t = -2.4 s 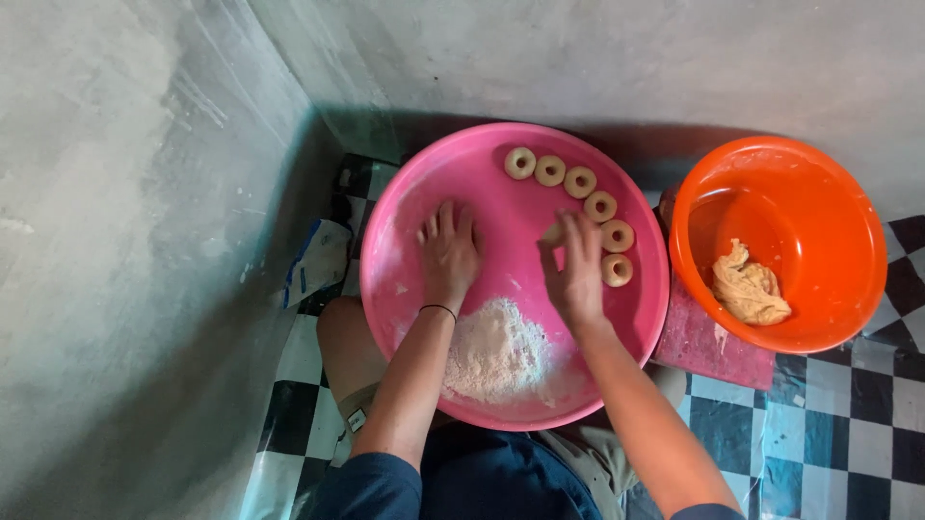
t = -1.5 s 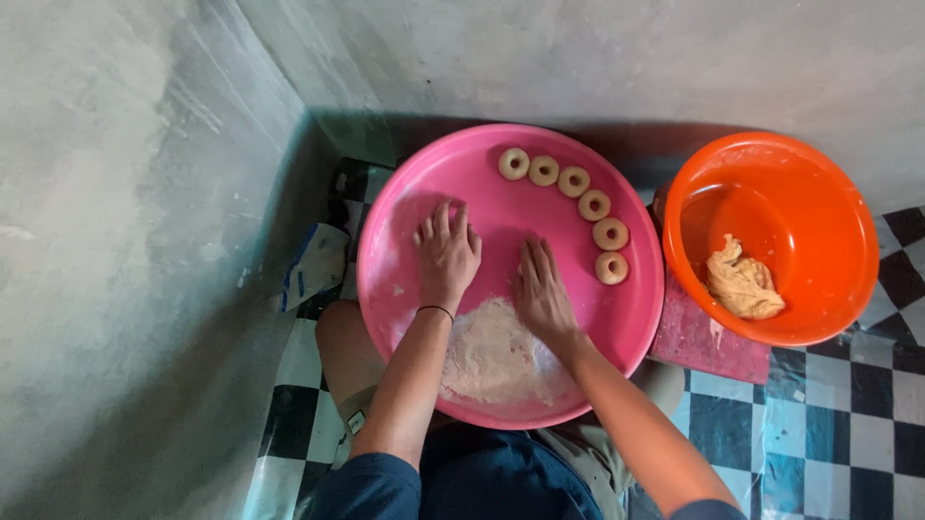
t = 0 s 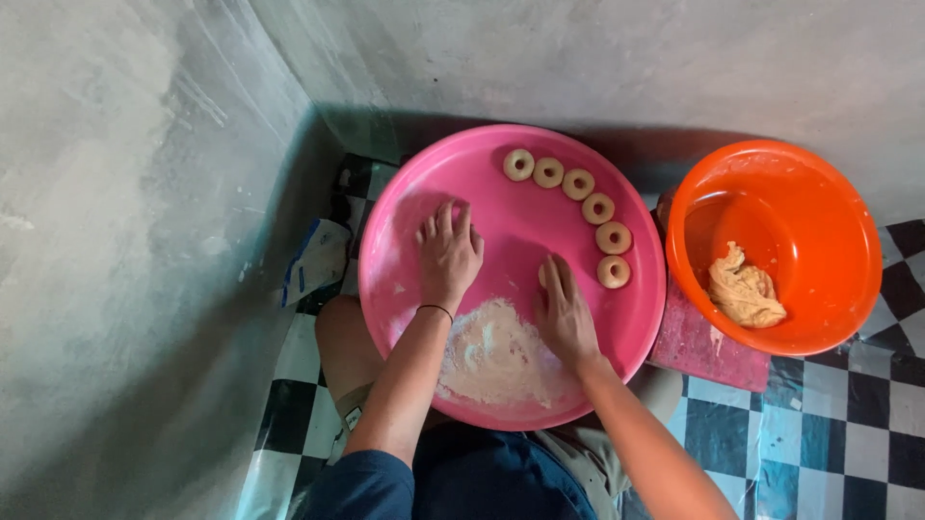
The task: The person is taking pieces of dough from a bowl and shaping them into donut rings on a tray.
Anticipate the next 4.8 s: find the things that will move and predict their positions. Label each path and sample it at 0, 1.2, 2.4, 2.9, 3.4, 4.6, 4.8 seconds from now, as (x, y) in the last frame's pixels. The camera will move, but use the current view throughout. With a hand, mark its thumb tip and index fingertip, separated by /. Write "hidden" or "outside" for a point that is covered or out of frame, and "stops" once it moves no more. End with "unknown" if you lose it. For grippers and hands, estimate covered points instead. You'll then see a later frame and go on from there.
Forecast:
small piece of dough: (549, 276) hidden (544, 229) (533, 235) (526, 247) (550, 239) (544, 246)
right hand: (540, 292)/(546, 258) (525, 242)/(530, 209) (527, 229)/(537, 217) (535, 225)/(520, 222) (508, 244)/(511, 226) (528, 230)/(541, 216) (502, 265)/(495, 239)

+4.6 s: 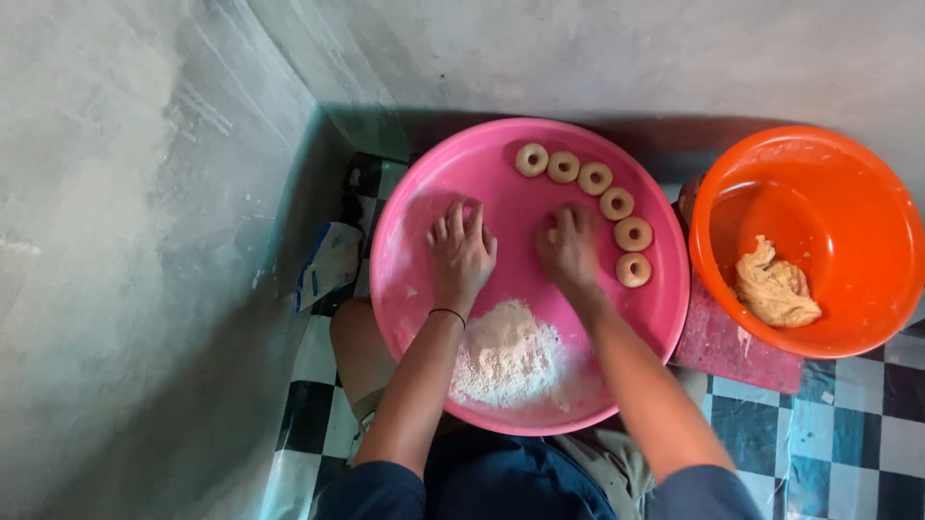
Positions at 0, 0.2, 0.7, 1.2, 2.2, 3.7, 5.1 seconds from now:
small piece of dough: (561, 238) (555, 246) (538, 266) (544, 267) (556, 258) (551, 232) (601, 297)
right hand: (539, 230)/(551, 216) (511, 267)/(505, 240) (525, 282)/(514, 254) (538, 297)/(530, 262) (540, 264)/(547, 243) (534, 231)/(546, 210) (631, 282)/(594, 265)

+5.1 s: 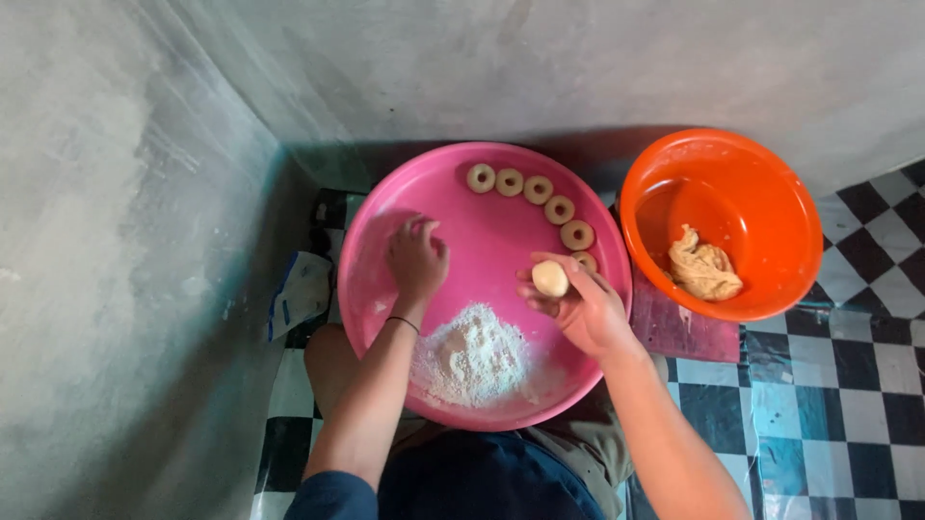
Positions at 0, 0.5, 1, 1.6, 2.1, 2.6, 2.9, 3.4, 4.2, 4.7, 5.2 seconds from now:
small piece of dough: (549, 279) (517, 303) (535, 326) (540, 338) (527, 352) (540, 358) (542, 357) (541, 346) (539, 356) (544, 343) (535, 357)
left hand: (438, 240)/(438, 222) (513, 261)/(534, 234) (468, 275)/(530, 234) (487, 280)/(554, 249) (462, 271)/(515, 230) (499, 298)/(557, 262) (495, 289)/(554, 250) (471, 292)/(524, 244) (487, 288)/(557, 254) (467, 268)/(549, 240) (479, 285)/(545, 240)
right hand: (571, 261)/(540, 251) (532, 320)/(536, 262) (492, 337)/(545, 235) (512, 341)/(547, 257) (495, 371)/(502, 310) (511, 367)/(555, 279) (512, 366)/(572, 276) (519, 349)/(572, 266) (504, 368)/(504, 307) (510, 345)/(525, 282) (510, 364)/(506, 306)

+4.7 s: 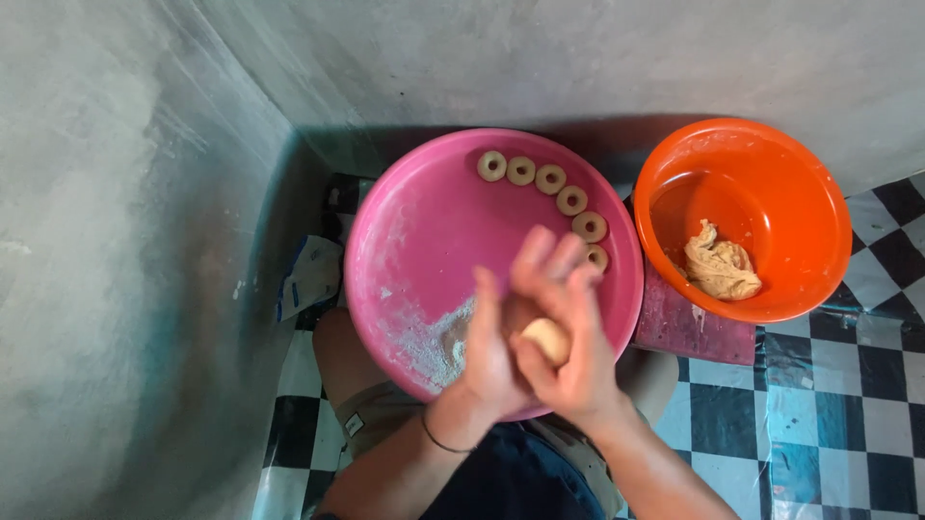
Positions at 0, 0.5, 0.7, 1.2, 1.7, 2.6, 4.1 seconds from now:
small piece of dough: (546, 342) (536, 356) (557, 355) (538, 350) (533, 356) (538, 338) (545, 336)
left hand: (471, 263)/(557, 238) (483, 281)/(552, 237) (481, 287)/(547, 235) (486, 296)/(554, 243) (482, 268)/(552, 236) stops
right hand: (512, 342)/(531, 279) (511, 362)/(509, 303) (529, 359)/(556, 260) (504, 396)/(528, 287) (504, 372)/(508, 292) (509, 349)/(513, 285) (494, 361)/(500, 300)

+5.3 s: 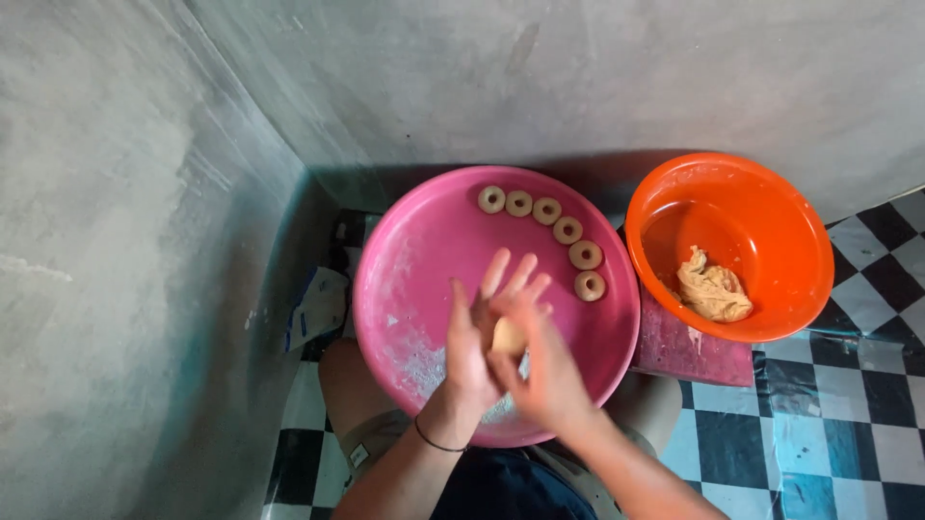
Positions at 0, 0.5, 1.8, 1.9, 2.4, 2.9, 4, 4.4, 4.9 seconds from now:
small piece of dough: (509, 337) (503, 345) (511, 340) (514, 342) (516, 342) (456, 313) (465, 325) (473, 333) (497, 355)
left hand: (453, 285)/(506, 254) (474, 270)/(501, 295) (469, 280)/(539, 258) (471, 283)/(544, 262) (481, 289)/(540, 271) (407, 264)/(461, 236) (421, 290)/(476, 258) (428, 279)/(484, 257) (483, 291)/(540, 295)
right hand: (502, 361)/(497, 305) (466, 360)/(489, 293) (548, 366)/(537, 342) (543, 377)/(529, 349) (538, 375)/(514, 342) (511, 376)/(498, 341) (540, 354)/(527, 334) (510, 378)/(505, 357) (552, 358)/(531, 345)

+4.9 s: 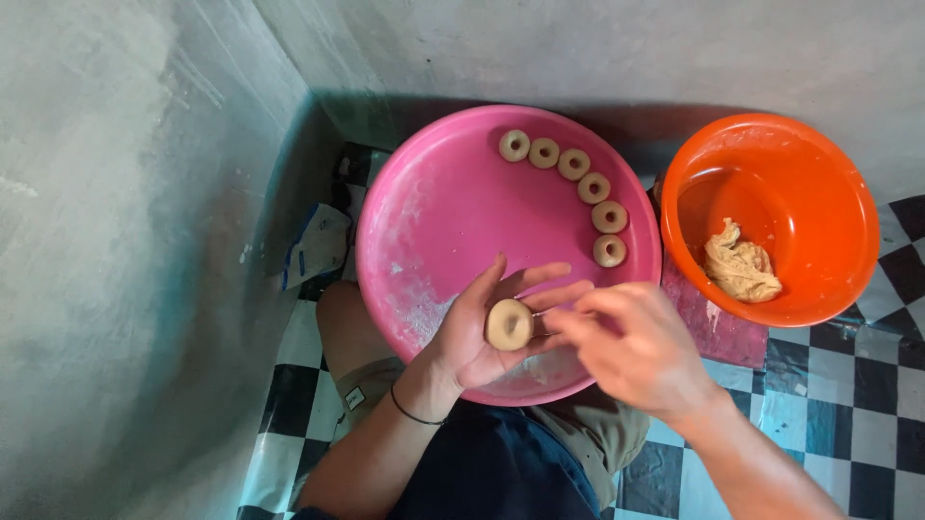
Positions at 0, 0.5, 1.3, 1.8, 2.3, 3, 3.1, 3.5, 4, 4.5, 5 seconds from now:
small piece of dough: (509, 325) (513, 306) (494, 283) (514, 301) (528, 309) (540, 304) (541, 301) (539, 305) (532, 308) stops
left hand: (500, 256)/(561, 265) (478, 253)/(544, 247) (478, 250)/(520, 234) (503, 271)/(541, 254) (527, 280)/(558, 246) (540, 313)/(540, 291) (537, 315)/(535, 289) (540, 316)/(537, 298) (534, 321)/(531, 311) (514, 291)/(518, 312) (514, 305)/(528, 324)
right hand: (572, 335)/(553, 319) (517, 350)/(518, 312) (538, 345)/(523, 311) (535, 340)/(514, 308) (535, 318)/(542, 279) (545, 322)/(532, 281) (548, 313)/(539, 276) (541, 313)/(536, 278) (545, 330)/(527, 284) (540, 309)/(531, 282) (550, 308)/(540, 277)

